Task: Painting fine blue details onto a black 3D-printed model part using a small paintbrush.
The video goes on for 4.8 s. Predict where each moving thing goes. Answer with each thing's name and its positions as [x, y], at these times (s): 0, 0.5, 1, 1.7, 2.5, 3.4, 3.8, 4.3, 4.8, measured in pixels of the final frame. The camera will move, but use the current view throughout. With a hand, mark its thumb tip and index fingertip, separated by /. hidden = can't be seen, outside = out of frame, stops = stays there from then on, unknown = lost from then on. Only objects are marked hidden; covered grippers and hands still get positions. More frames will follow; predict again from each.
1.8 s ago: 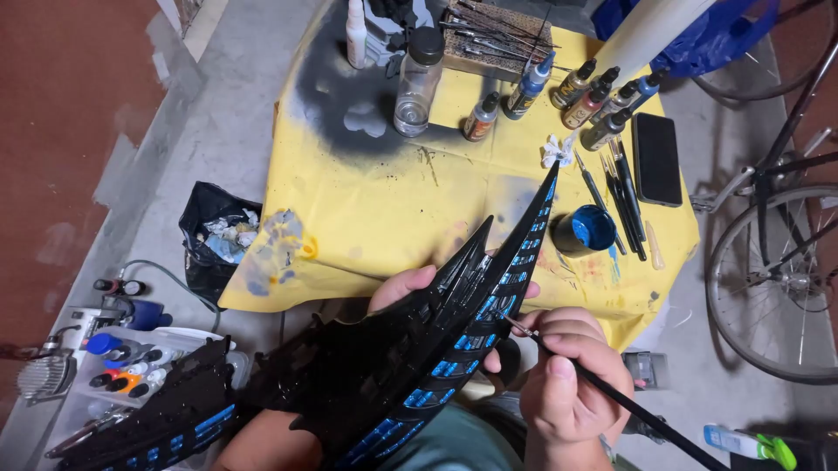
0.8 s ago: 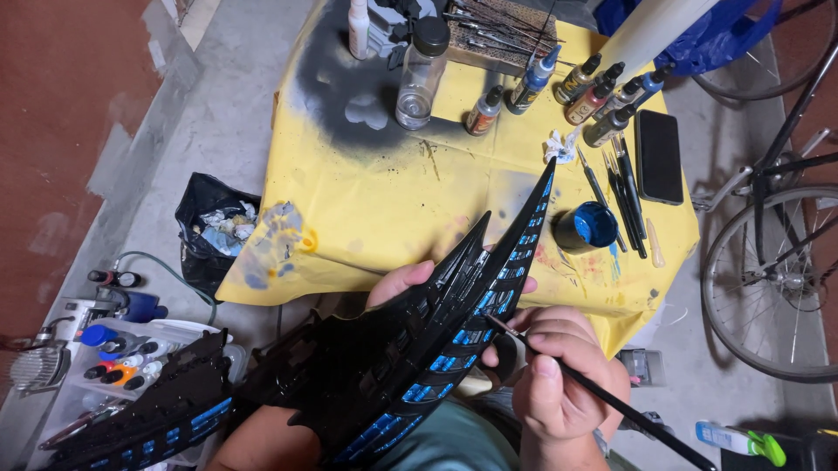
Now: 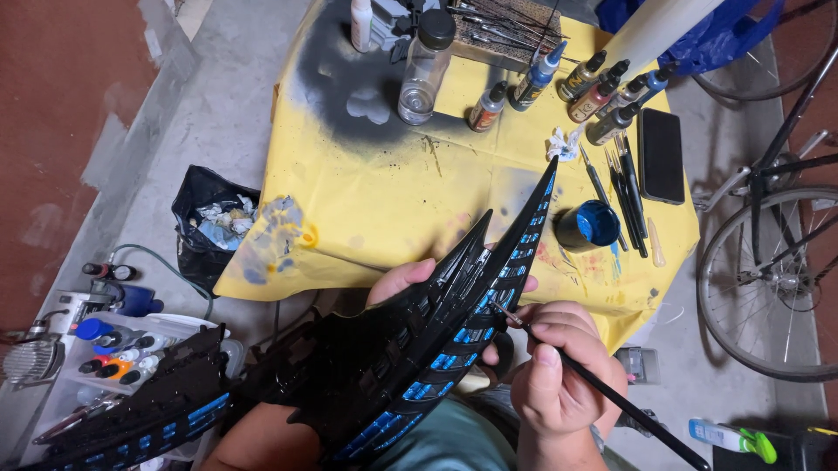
black wing-shaped model part with blue details: [410, 340] [410, 340] [410, 343] [411, 342] [410, 339] [433, 272] [406, 298] [412, 339] [408, 349]
long black fine-tip paintbrush: [601, 387] [598, 389] [599, 393] [604, 383] [646, 359] [627, 226] [717, 301] [623, 358] [614, 381]
left hand: [438, 263]/[525, 283] [436, 265]/[526, 284] [436, 269]/[525, 285] [439, 269]/[527, 286] [436, 267]/[524, 284] [430, 222]/[494, 245] [428, 233]/[508, 248] [441, 270]/[504, 324] [430, 284]/[505, 322]
right hand: [546, 345]/[540, 331] [542, 346]/[533, 334] [541, 352]/[532, 339] [547, 350]/[533, 338] [600, 354]/[584, 338] [604, 218]/[606, 215] [679, 299]/[664, 279] [571, 356]/[563, 345] [550, 370]/[546, 359]

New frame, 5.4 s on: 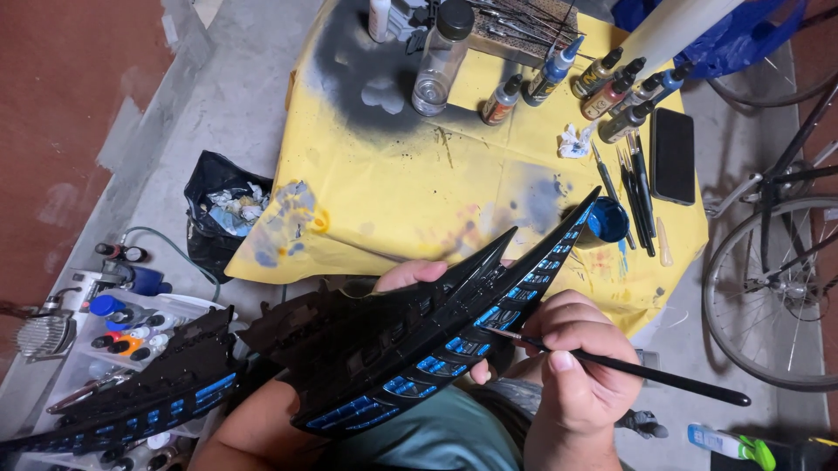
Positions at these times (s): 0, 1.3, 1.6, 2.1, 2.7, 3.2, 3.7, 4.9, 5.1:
left hand: [442, 268]/[514, 285] [442, 268]/[512, 312] [443, 266]/[514, 275] [442, 266]/[513, 273] [445, 265]/[518, 270] [447, 269]/[518, 277] [448, 269]/[518, 282] [443, 266]/[512, 302] [443, 266]/[510, 306]
right hand: [555, 353]/[551, 343] [552, 349]/[548, 342] [552, 349]/[548, 342] [551, 349]/[547, 342] [565, 344]/[558, 336] [554, 351]/[543, 342] [560, 349]/[553, 341] [569, 342]/[559, 336] [564, 342]/[557, 335]

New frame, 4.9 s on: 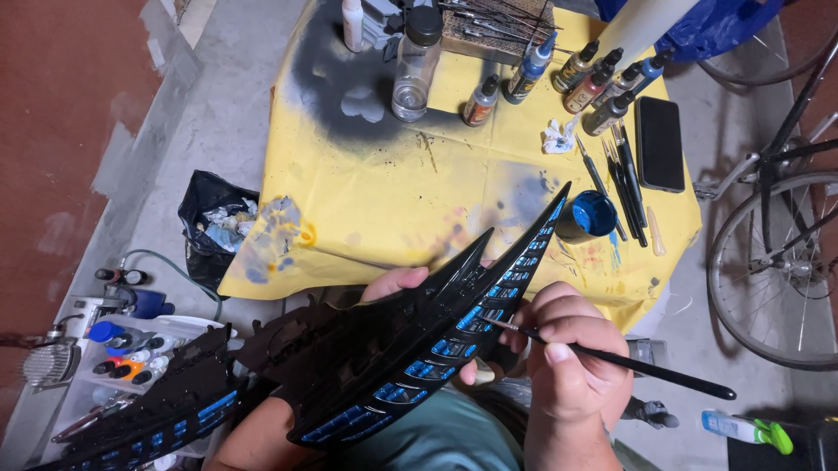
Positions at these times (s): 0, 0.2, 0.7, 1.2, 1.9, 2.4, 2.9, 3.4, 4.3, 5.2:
black wing-shaped model part with blue details: [401, 339] [401, 338] [399, 336] [399, 331] [394, 315] [407, 258] [425, 247] [421, 254] [429, 304] [431, 317]
long black fine-tip paintbrush: [605, 356] [604, 358] [604, 365] [606, 355] [632, 335] [658, 232] [623, 220] [718, 271] [635, 344] [631, 358]
left hand: [427, 272]/[498, 304] [427, 272]/[496, 308] [426, 269]/[492, 321] [426, 263]/[491, 265] [414, 252]/[495, 266] [419, 192]/[487, 189] [434, 171]/[504, 180] [433, 184]/[515, 191] [460, 219]/[551, 240] [457, 224]/[553, 248]
right hand: [553, 342]/[544, 337] [548, 343]/[541, 335] [548, 349]/[543, 341] [550, 337]/[544, 329] [596, 322]/[580, 305] [640, 225]/[635, 223] [604, 213]/[610, 208] [696, 262]/[692, 250] [589, 338]/[588, 328] [568, 336]/[568, 330]

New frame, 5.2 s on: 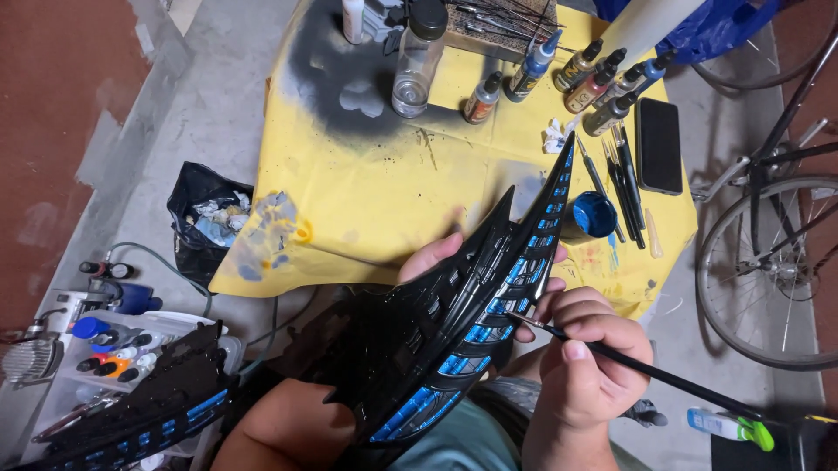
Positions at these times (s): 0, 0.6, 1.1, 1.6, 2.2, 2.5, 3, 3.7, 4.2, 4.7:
long black fine-tip paintbrush: [635, 366] [629, 369] [630, 371] [624, 371] [625, 370] [624, 369] [624, 372] [621, 381] [613, 391] [613, 391]
right hand: [570, 343]/[570, 336] [564, 344]/[565, 337] [565, 347]/[564, 340] [559, 349]/[556, 341] [561, 345]/[561, 338] [562, 345]/[561, 339] [562, 344]/[565, 340] [559, 349]/[561, 347] [554, 356]/[558, 352] [555, 356]/[559, 352]

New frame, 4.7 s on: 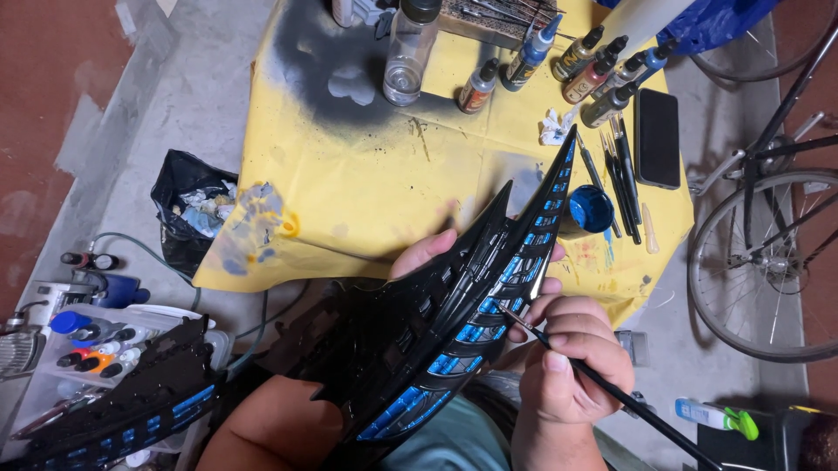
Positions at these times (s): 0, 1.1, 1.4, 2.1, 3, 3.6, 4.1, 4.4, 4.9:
long black fine-tip paintbrush: [611, 387] [612, 385] [612, 384] [613, 382] [616, 368] [619, 363] stops
left hand: [457, 223]/[559, 249] [456, 219]/[557, 250] [450, 224]/[551, 253] [453, 229]/[545, 241] [449, 230]/[541, 238] [452, 230]/[542, 238] [453, 231]/[541, 239] [453, 230]/[542, 238] [459, 231]/[546, 247]

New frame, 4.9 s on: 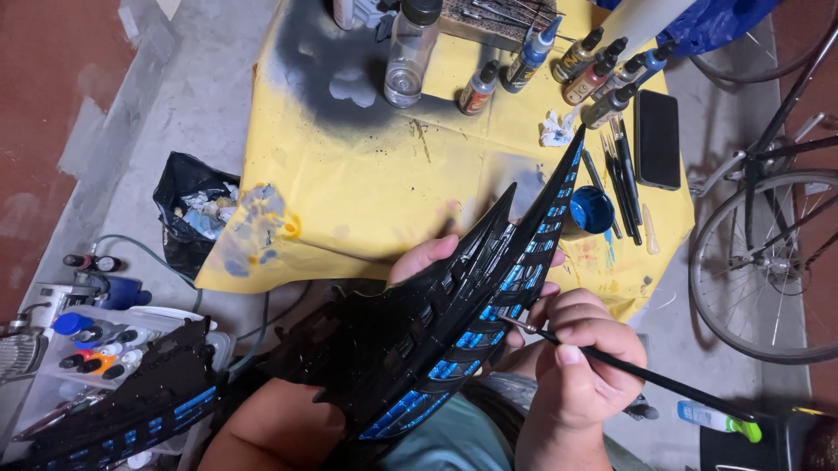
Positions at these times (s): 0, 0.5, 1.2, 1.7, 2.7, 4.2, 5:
black wing-shaped model part with blue details: [424, 321] [413, 310] [430, 234] [413, 251] [425, 322] [412, 318] [410, 319]
long black fine-tip paintbrush: [626, 368] [682, 351] [642, 223] [643, 225] [606, 405] [573, 427] [569, 426]
left hand: [460, 234]/[548, 250] [442, 229]/[520, 231] [431, 173]/[500, 175] [426, 180]/[492, 181] [452, 233]/[555, 274] [436, 231]/[521, 231] [434, 232]/[518, 235]
right hand: [563, 346]/[561, 341] [635, 338]/[636, 329] [614, 213]/[612, 212] [613, 215]/[613, 211] [553, 393]/[546, 379] [528, 396]/[528, 381] [524, 397]/[526, 380]

